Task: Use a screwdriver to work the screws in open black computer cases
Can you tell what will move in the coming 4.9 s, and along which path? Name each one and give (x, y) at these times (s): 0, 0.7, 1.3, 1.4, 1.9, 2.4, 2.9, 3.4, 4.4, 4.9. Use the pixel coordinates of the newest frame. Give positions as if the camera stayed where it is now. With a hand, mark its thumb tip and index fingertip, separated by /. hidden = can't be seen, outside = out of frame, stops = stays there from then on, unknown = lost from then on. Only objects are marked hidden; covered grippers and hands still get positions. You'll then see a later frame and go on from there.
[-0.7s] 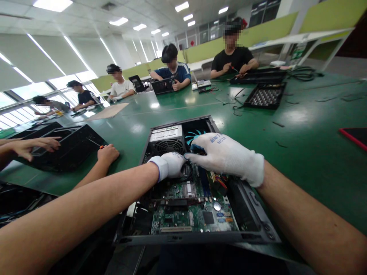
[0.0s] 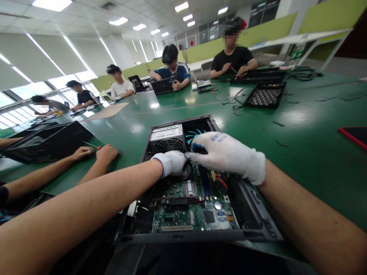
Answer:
black computer case with green motherboard: (193, 186) (193, 186) (193, 186) (193, 186) (193, 186) (193, 186) (193, 186) (187, 184) (90, 169) (47, 163)
black computer case with red expansion card: (163, 86) (163, 86) (163, 86) (163, 86) (163, 86) (163, 86) (163, 86) (163, 86) (163, 86) (157, 119)
left hand: (184, 172)/(188, 164) (183, 173)/(187, 164) (185, 174)/(188, 166) (185, 175)/(188, 166) (185, 175)/(187, 166) (184, 175)/(187, 166) (187, 175)/(190, 157) (184, 164)/(182, 166) (136, 202)/(143, 197) (153, 191)/(155, 195)
right hand: (186, 155)/(195, 152) (186, 155)/(196, 153) (186, 155)/(197, 154) (186, 155)/(197, 154) (186, 155)/(197, 154) (187, 156)/(197, 154) (188, 144)/(196, 144) (226, 164)/(216, 144) unknown

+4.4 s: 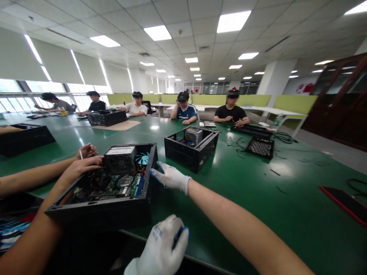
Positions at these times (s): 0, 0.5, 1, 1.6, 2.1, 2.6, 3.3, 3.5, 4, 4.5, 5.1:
black computer case with green motherboard: (131, 176) (98, 163) stops
black computer case with red expansion card: (192, 147) (191, 148) (194, 169) (203, 190) (210, 199) (208, 201) stops
CPU cooler with dark blue fan: hidden hidden (202, 188) (202, 188) (202, 188) (202, 188) (202, 188) (200, 189) (198, 189) (204, 196) (223, 198)
left hand: (172, 222)/(175, 219) (175, 216)/(175, 221) (174, 215)/(172, 219) (194, 219)/(193, 213) (199, 247)/(196, 233) outside/(197, 242) outside/(192, 246) outside/(192, 245) outside/(192, 244) outside/(192, 244) outside/(191, 242)

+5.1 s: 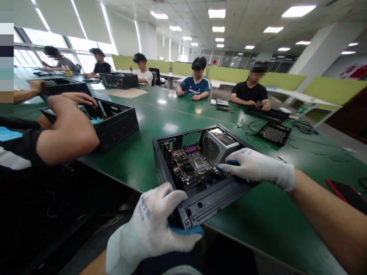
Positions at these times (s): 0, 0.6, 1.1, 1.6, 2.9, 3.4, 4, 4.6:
black computer case with red expansion card: (209, 173) (212, 177) (215, 181) (217, 177) stops
CPU cooler with dark blue fan: (226, 170) hidden hidden hidden (211, 185) stops
left hand: (191, 227)/(186, 201) (154, 208)/(162, 186) (199, 159)/(200, 152) (201, 169)/(200, 163) (201, 167)/(202, 161) stops
right hand: (218, 167)/(229, 172) (221, 184)/(225, 187) (246, 160)/(244, 164) (240, 155)/(241, 161) (237, 161)/(238, 163) stops

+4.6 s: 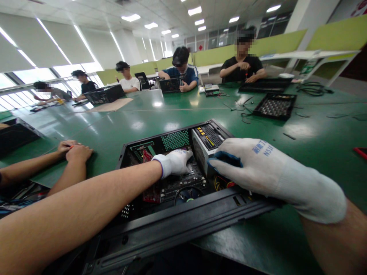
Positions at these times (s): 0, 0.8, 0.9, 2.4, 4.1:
black computer case with red expansion card: (179, 194) (179, 194) (179, 194) (179, 194) (90, 154)
left hand: (189, 171)/(191, 160) (191, 172)/(192, 161) (192, 172)/(192, 161) (195, 176)/(191, 159) (146, 198)/(151, 197)
right hand: (211, 163)/(219, 163) (211, 164)/(218, 163) (211, 164)/(218, 163) (211, 163)/(217, 165) (116, 152)/(129, 134)

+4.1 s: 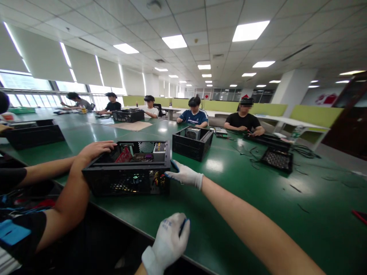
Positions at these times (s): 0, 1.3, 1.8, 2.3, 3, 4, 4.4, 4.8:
black computer case with red expansion card: (131, 168) (103, 160) stops
black computer case with loose green memory stick: (193, 143) (195, 149) (215, 185) (246, 217) (248, 220) (256, 226) stops
CPU cooler with dark blue fan: hidden hidden (232, 204) (232, 204) (232, 204) (248, 198) (243, 188) hidden
left hand: (187, 221)/(188, 222) (184, 216)/(185, 215) (182, 214)/(183, 218) (240, 242)/(229, 246) (243, 258)/(234, 266) (242, 257)/(234, 265) (240, 254)/(233, 266) (243, 253)/(236, 261)
right hand: (165, 172)/(169, 159) (197, 152)/(202, 148) (227, 198)/(237, 200) outside (277, 250)/(275, 240) (250, 208)/(249, 206) (240, 191)/(240, 190) (243, 186)/(243, 188)

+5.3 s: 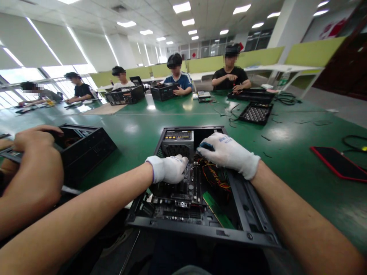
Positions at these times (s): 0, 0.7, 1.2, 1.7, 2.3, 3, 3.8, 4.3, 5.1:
left hand: (181, 174)/(183, 166) (182, 174)/(186, 166) (180, 174)/(183, 167) (181, 174)/(185, 167) (182, 176)/(185, 168) (181, 175)/(185, 167) (182, 174)/(184, 167) (182, 181)/(184, 169) (194, 154)/(191, 156)
right hand: (198, 149)/(201, 148) (199, 150)/(202, 149) (199, 152)/(204, 151) (199, 152)/(203, 152) (199, 152)/(203, 152) (199, 151)/(204, 153) (199, 151)/(204, 153) (199, 151)/(203, 153) (238, 168)/(228, 150)

